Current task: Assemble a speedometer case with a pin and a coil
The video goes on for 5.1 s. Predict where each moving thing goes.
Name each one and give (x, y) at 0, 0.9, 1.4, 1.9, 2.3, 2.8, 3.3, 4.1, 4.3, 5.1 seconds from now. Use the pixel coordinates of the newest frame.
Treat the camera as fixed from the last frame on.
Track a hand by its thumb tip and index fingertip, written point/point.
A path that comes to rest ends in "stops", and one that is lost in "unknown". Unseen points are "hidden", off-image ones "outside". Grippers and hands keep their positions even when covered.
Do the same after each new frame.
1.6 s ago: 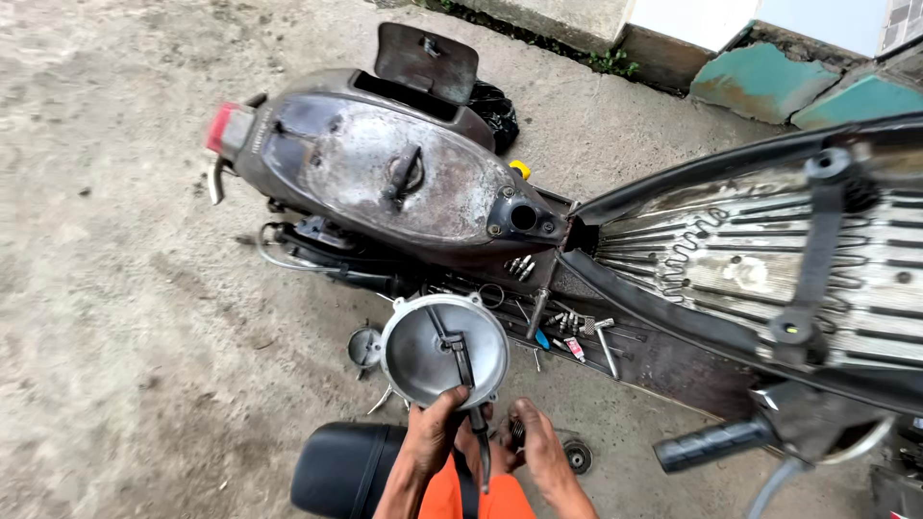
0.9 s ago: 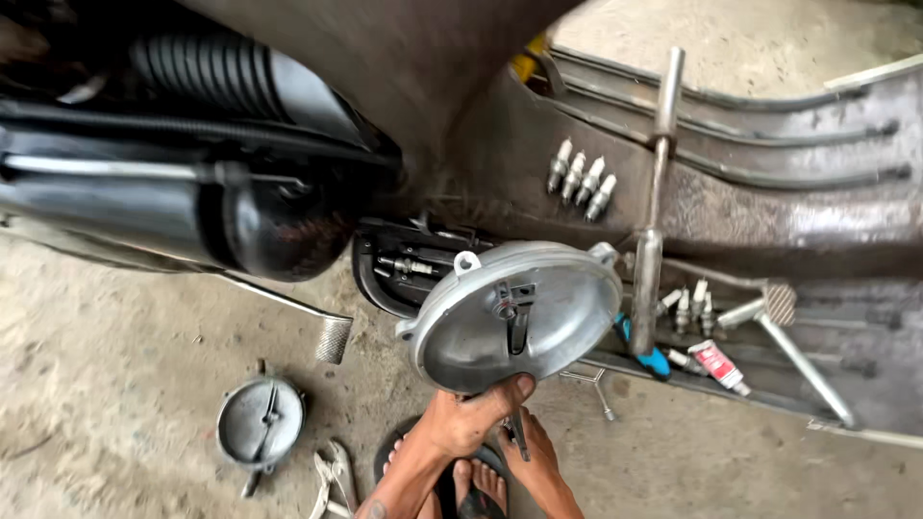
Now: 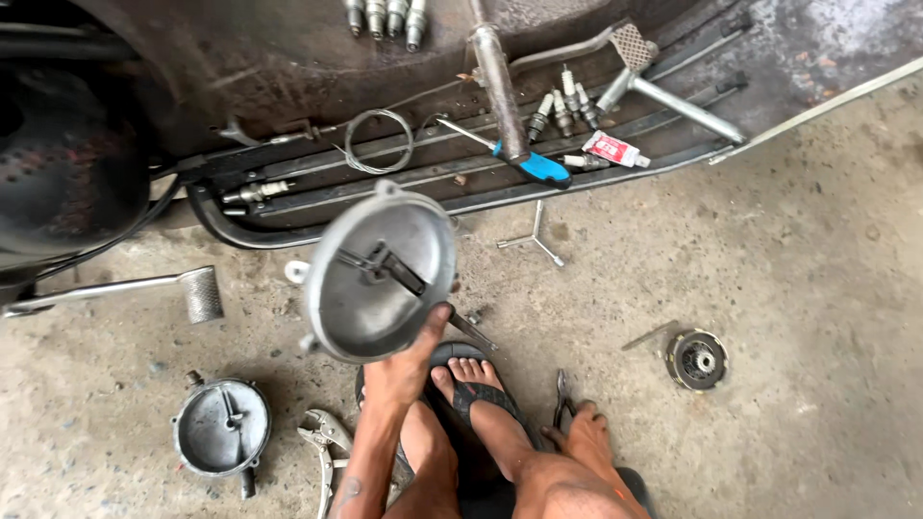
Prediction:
shiny round aluminium case: (381, 277) (424, 296) (414, 314) (427, 338) (395, 335) (400, 348) (425, 332) (467, 325) stops
black-handled pliers: (562, 404) (494, 345) (480, 340) (492, 314) (533, 348) (556, 380) (565, 410) stops
dark metal shaft with hooked lever: (456, 317) (468, 342) (465, 306) (466, 326) (487, 415) stops
left hand: (446, 314)/(435, 281) (458, 336)/(452, 310) (410, 312)/(407, 296) (442, 328)/(436, 308) (441, 360)/(434, 340) (454, 394)/(449, 372) (439, 389)/(430, 373) (472, 388)/(465, 369) (472, 388)/(467, 368) (477, 389)/(470, 361)
right hand: (544, 427)/(583, 413) (499, 375)/(485, 378) (477, 366)/(485, 371) (489, 346)/(482, 368) (529, 362)/(533, 363) (545, 386)/(574, 377) (479, 375)/(476, 366) (481, 352)/(477, 341) (472, 344)/(469, 333) (479, 350)/(480, 337)

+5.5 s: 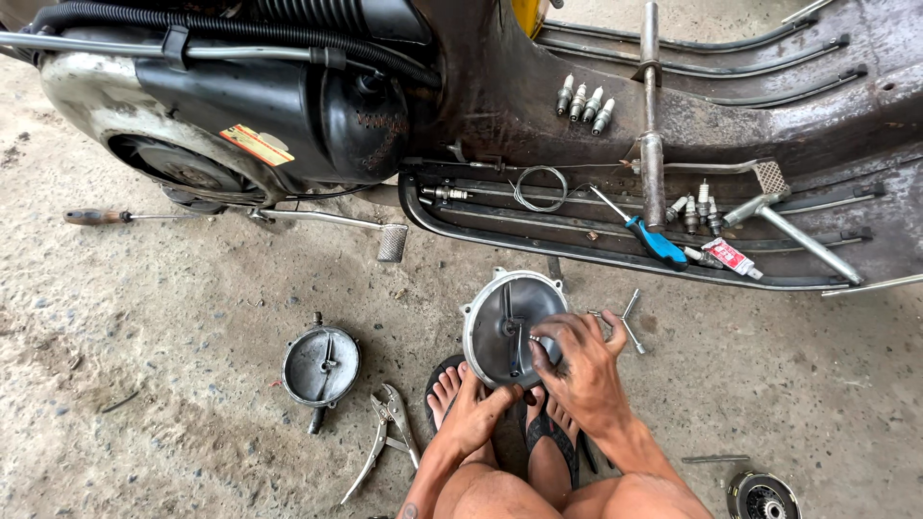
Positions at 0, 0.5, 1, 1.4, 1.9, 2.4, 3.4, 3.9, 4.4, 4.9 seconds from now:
shiny round aluminium case: (516, 329) (518, 330) (517, 331) (508, 323) (509, 280) (532, 260) (537, 276) (501, 287) (494, 283) (493, 270)
metal coil spring: (549, 368) (549, 368) (549, 368) (549, 368) (549, 368) (549, 368) (549, 368) (549, 368) (552, 360) (556, 350)
small metal pin: (534, 337) (522, 332) (523, 331) (519, 324) (524, 271) (532, 253) (616, 277) (582, 383) hidden hidden
left hand: (515, 389)/(510, 363) (516, 391)/(507, 364) (513, 392)/(506, 379) (503, 381)/(498, 368) (515, 333)/(503, 299) (538, 317)/(535, 294) (536, 332)/(519, 307) (512, 346)/(507, 325) (505, 343)/(500, 333) (491, 334)/(497, 314)
right hand: (529, 348)/(534, 336) (529, 342)/(533, 330) (531, 346)/(529, 335) (522, 340)/(526, 323) (526, 290)/(533, 269) (540, 260)/(538, 251) (610, 298)/(621, 282) (577, 397)/(571, 394) (552, 370)/(557, 369) (562, 356)/(564, 347)

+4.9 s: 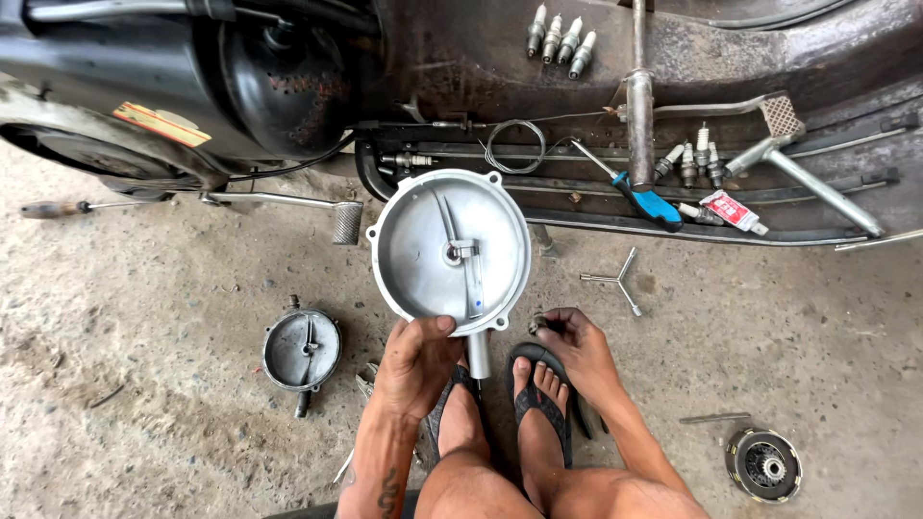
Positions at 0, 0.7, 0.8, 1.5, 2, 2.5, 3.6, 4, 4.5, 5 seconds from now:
shiny round aluminium case: (450, 252) (450, 232) (446, 232) (438, 242) (433, 242) (429, 247) (439, 247) (449, 258) (441, 255) (449, 253)
metal coil spring: (538, 324) (526, 378) (512, 384) (476, 364) (474, 359) (464, 366) (476, 359) (464, 384) (463, 380) (463, 369)
left hand: (451, 324)/(459, 300) (449, 305)/(474, 281) (445, 307)/(475, 280) (432, 308)/(473, 276) (429, 313)/(477, 283) (419, 319)/(482, 288) (436, 317)/(491, 312) (433, 326)/(485, 302) (434, 317)/(478, 319) (436, 308)/(494, 306)
right hand: (544, 330)/(547, 320) (537, 377)/(529, 355) (511, 382)/(511, 369) (479, 385)/(488, 354) (493, 362)/(476, 354) (490, 368)/(446, 374) (497, 361)/(458, 363) (483, 383)/(471, 393) (482, 383)/(453, 387) (478, 376)/(462, 379)

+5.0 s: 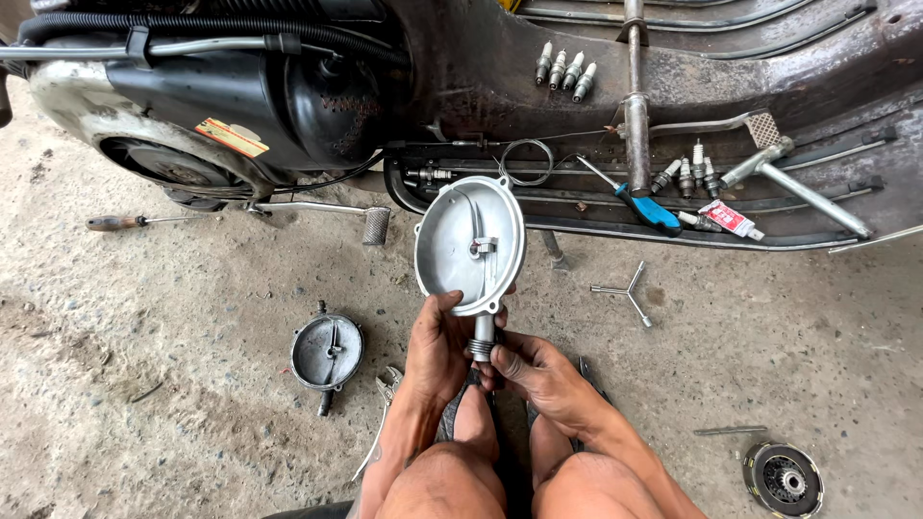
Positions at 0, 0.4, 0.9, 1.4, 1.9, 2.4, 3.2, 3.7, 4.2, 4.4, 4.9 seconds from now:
shiny round aluminium case: (470, 247) (470, 248) (471, 249) (455, 245) (457, 242) (471, 243) (468, 250) (460, 245) (449, 242) (444, 242) (436, 238)
metal coil spring: (482, 349) (474, 352) (461, 367) (466, 356) (476, 353) (487, 348) (477, 352) (473, 345) (474, 341) stops
left hand: (458, 294)/(510, 295) (455, 289)/(508, 290) (454, 293)/(495, 286) (447, 291)/(479, 277) (453, 291)/(487, 281) (462, 291)/(461, 291) (456, 291)/(453, 278) (449, 284)/(440, 267) (450, 285)/(438, 268) (446, 284)/(438, 271) (446, 276)/(436, 266)
right hand: (495, 354)/(480, 362) (495, 351)/(479, 360) (472, 361)/(470, 360) (474, 372)/(462, 348) (476, 372)/(466, 347) (488, 359)/(477, 358) (475, 353)/(486, 380) (475, 344)/(474, 356) (476, 345)/(477, 348) stops

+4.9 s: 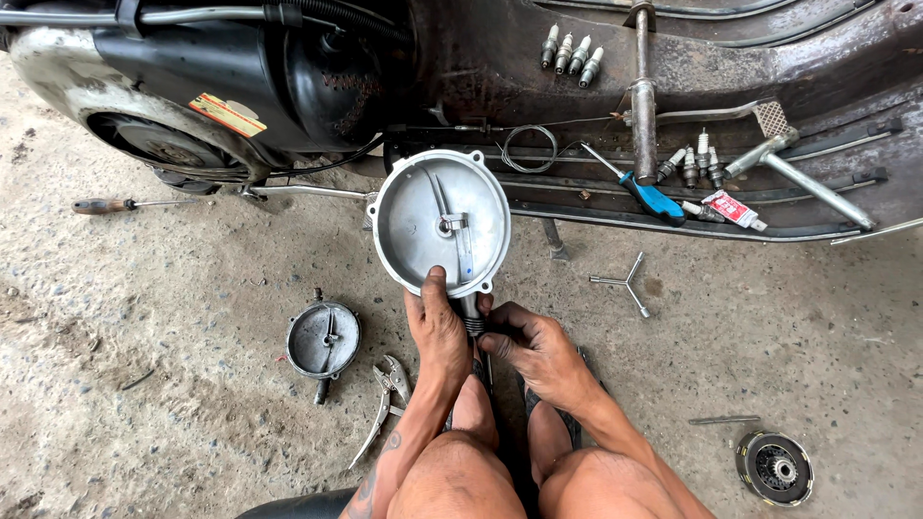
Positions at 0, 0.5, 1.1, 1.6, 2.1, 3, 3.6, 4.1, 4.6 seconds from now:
shiny round aluminium case: (440, 223) (444, 222) (458, 229) (461, 244) (458, 223) (457, 184) (472, 193) (473, 192) (469, 204)
dark metal shaft with hooked lever: hidden (496, 336) hidden hidden (526, 348) (549, 339) (529, 315) (515, 304) (510, 280)
metal coil spring: (473, 326) (477, 324) (482, 325) (484, 330) (485, 312) (505, 272) (513, 278) (510, 280) (513, 288)
left hand: (451, 262)/(440, 252) (451, 263)/(445, 260) (447, 267)/(436, 259) (454, 285)/(440, 267) (458, 268)/(437, 251) (473, 227)/(447, 209) (487, 241)/(471, 232) (487, 245)/(465, 230) (490, 251)/(477, 248)
right hand: (481, 332)/(478, 331) (597, 385)/(607, 384) (485, 327)/(486, 328) (478, 330)/(480, 312) (561, 362)/(555, 361) (560, 381)/(545, 340) (518, 354)/(527, 307) (515, 343)/(530, 324) (513, 326)/(528, 315)

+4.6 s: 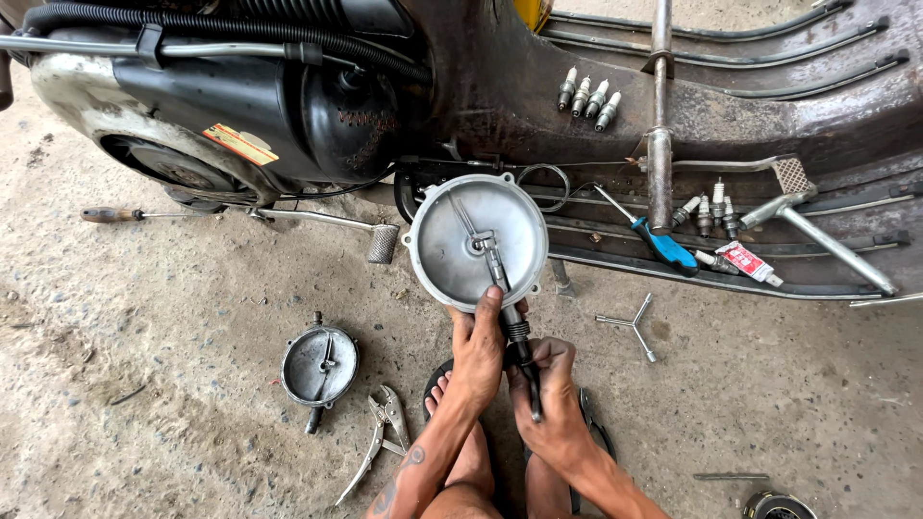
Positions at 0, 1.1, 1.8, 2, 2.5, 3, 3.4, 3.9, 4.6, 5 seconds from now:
shiny round aluminium case: (477, 242) (474, 266) (474, 277) (466, 270) (449, 274) (438, 268) (458, 273) (453, 277) (451, 272) (453, 267)
dark metal shaft with hooked lever: (516, 334) (510, 344) (512, 343) (508, 343) (509, 340) (491, 351) (498, 354) (487, 370) (486, 364) (485, 358)
metal coil spring: (518, 332) (510, 351) (516, 351) (511, 350) (514, 346) (494, 359) (499, 366) (490, 382) (489, 378) (488, 371)
left hand: (497, 293)/(483, 287) (464, 292)/(463, 271) (470, 309)/(449, 301) (475, 313)/(454, 287) (471, 319)/(456, 287) (447, 294)/(447, 267) (467, 302)/(467, 280) (443, 293)/(485, 303) (458, 300)/(477, 308) (458, 304)/(456, 286)
right hand: (516, 371)/(532, 361) (501, 368)/(513, 393) (508, 364)/(518, 381) (500, 373)/(508, 386) (510, 366)/(516, 382) (498, 421)/(477, 378) (514, 379)/(485, 394) (500, 397)/(474, 408) (500, 401)/(471, 395) (496, 404)/(461, 384)

